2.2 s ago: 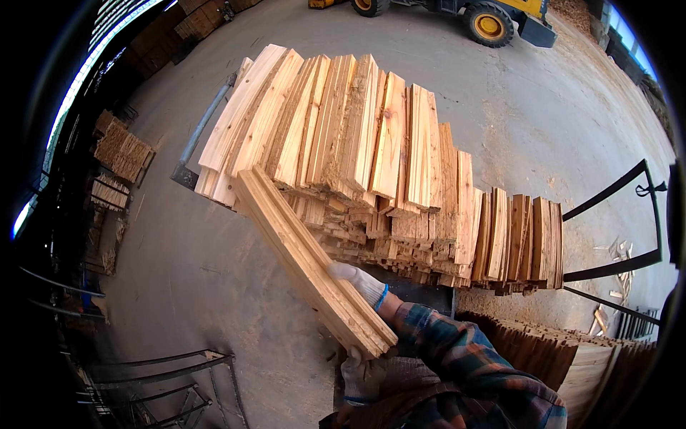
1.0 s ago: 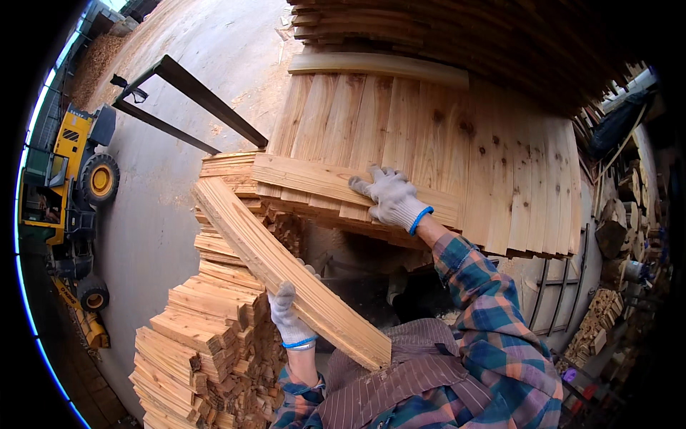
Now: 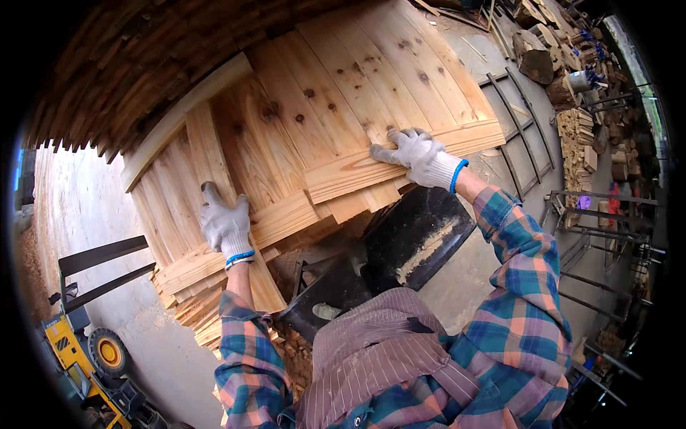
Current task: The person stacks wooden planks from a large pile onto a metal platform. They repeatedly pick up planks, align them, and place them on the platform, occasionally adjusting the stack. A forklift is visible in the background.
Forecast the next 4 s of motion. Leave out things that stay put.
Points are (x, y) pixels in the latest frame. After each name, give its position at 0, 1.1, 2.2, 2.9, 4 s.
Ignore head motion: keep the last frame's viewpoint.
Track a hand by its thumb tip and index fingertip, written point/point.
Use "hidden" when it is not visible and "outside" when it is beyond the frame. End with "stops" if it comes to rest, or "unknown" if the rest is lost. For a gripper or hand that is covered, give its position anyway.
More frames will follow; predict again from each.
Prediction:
thin wooden plank: (227, 204) (230, 207) (340, 37) (331, 29) (331, 29)
thick bundle of wooden planks: outside outside outside outside (183, 323)
left hand: (243, 201)/(207, 187) (230, 191)/(205, 187) (231, 104)/(213, 80) (196, 139)/(183, 125) (290, 243)/(257, 204)
right hand: (413, 171)/(374, 152) (353, 204)/(347, 193) (359, 39)/(338, 28) (376, 195)/(346, 156) (420, 162)/(378, 149)

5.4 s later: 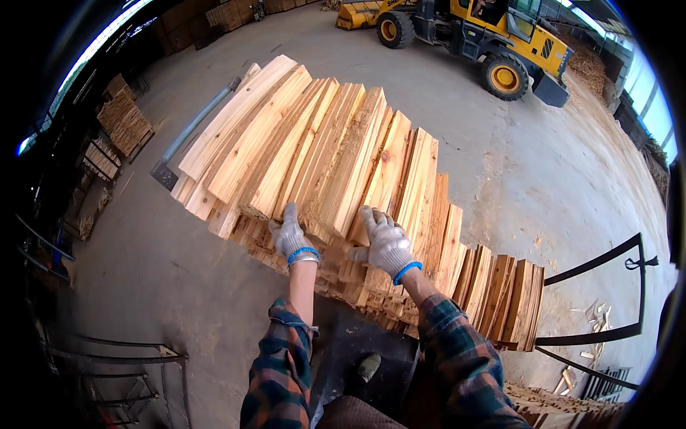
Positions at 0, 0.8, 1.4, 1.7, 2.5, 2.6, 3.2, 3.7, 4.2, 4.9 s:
thick bundle of wooden planks: (302, 195) (346, 276) hidden hidden outside outside outside outside outside outside
left hand: (296, 205)/(283, 219) (294, 244)/(295, 243) (304, 240)/(293, 237) (299, 321)/(298, 314) (491, 414)/(489, 385) (516, 420)/(520, 408) outside outside/(557, 427) outside outside
right hand: (359, 253)/(375, 213) (329, 277)/(361, 246) (358, 255)/(338, 262) (368, 322)/(349, 321) outside/(516, 414) outside unknown

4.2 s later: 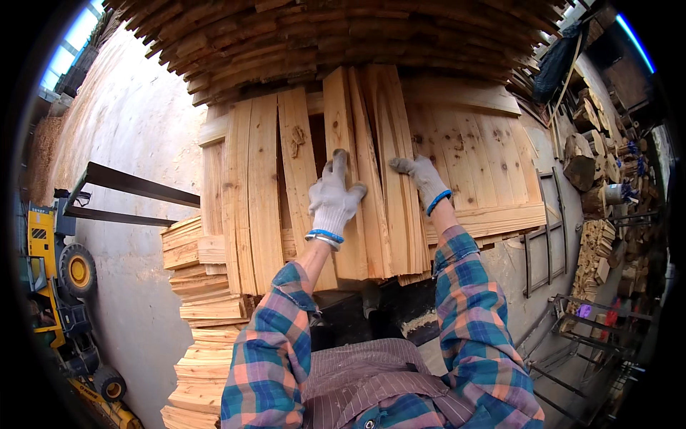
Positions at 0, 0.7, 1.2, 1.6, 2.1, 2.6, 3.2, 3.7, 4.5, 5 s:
thick bundle of wooden planks: (327, 182) (303, 189) (288, 190) (280, 189) (281, 189) (287, 189) (293, 186) (303, 186) stops
left hand: (358, 186)/(334, 154) (212, 236)/(210, 206) (208, 205)/(206, 202) (201, 193)/(200, 192) (197, 195)/(196, 193) (199, 188)/(198, 188) (191, 191)/(190, 190) stops
right hand: (387, 163)/(391, 160) (400, 170)/(405, 168) (366, 168)/(373, 161) (360, 161)/(364, 162) (338, 182)/(372, 144) (376, 185)/(404, 151) (378, 182)/(402, 146) (417, 165)/(425, 152) (430, 169)/(434, 156) (420, 163)/(421, 149)

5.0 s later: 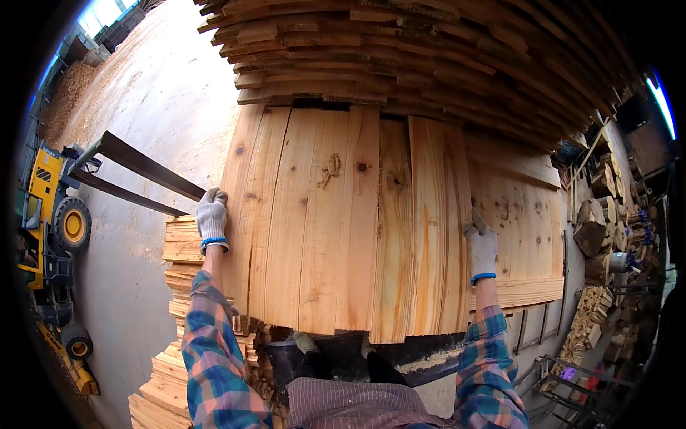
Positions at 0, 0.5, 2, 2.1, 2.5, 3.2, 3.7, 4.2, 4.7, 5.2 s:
left hand: (221, 192)/(219, 190) (220, 202)/(193, 193) (254, 280)/(231, 296) (264, 273)/(265, 272) outside outside outside outside outside outside
right hand: (471, 226)/(473, 211) (451, 247)/(470, 218) (451, 236)/(466, 213) (457, 233)/(472, 210) (238, 371)/(223, 338) (205, 427)/(192, 411) outside/(188, 416) (205, 425)/(192, 406) outside/(181, 415) outside

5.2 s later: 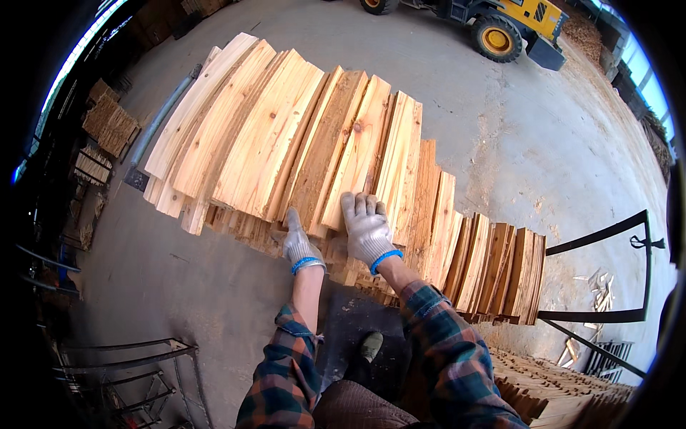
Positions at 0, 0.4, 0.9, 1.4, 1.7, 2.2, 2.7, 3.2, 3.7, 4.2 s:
small bundle of knotty planks: (341, 152) (349, 151) (351, 183) (396, 349) outside outside outside outside stops
left hand: (287, 210)/(290, 225) (302, 202)/(304, 205) (315, 252)/(313, 239) (365, 343)/(361, 327) outside/(483, 418) outside outside outside outside outside
right hand: (350, 228)/(352, 192) (341, 227)/(361, 201) (346, 251)/(374, 230) (389, 358)/(389, 327) outside/(501, 425) outside outside outside stops

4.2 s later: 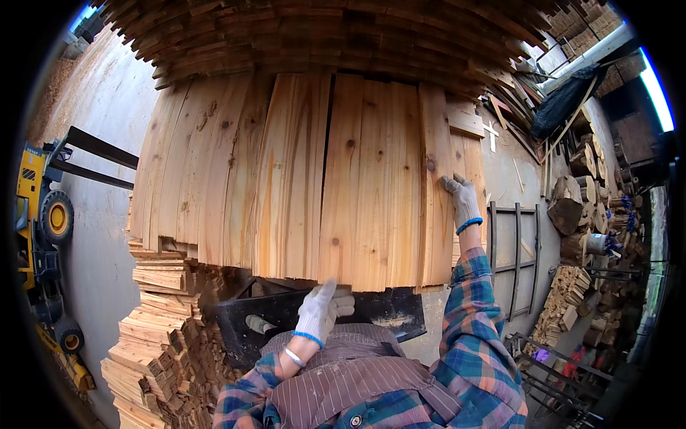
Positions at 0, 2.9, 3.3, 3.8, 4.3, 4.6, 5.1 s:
bundle of pale wooden planks: (130, 371) (130, 371) (135, 380) (144, 390) (166, 394) (176, 388) (163, 379)
left hand: (328, 281)/(338, 286) (168, 411)/(174, 398) (166, 410)/(171, 403) (184, 411)/(181, 401) (220, 408)/(214, 394) (195, 406)/(205, 392) (177, 392)/(188, 382)
right hand: (443, 178)/(449, 175) (142, 395)/(139, 381) (153, 398)/(144, 382) (159, 402)/(154, 390) (165, 401)/(175, 385) (169, 386)/(183, 381) (165, 391)/(155, 368)

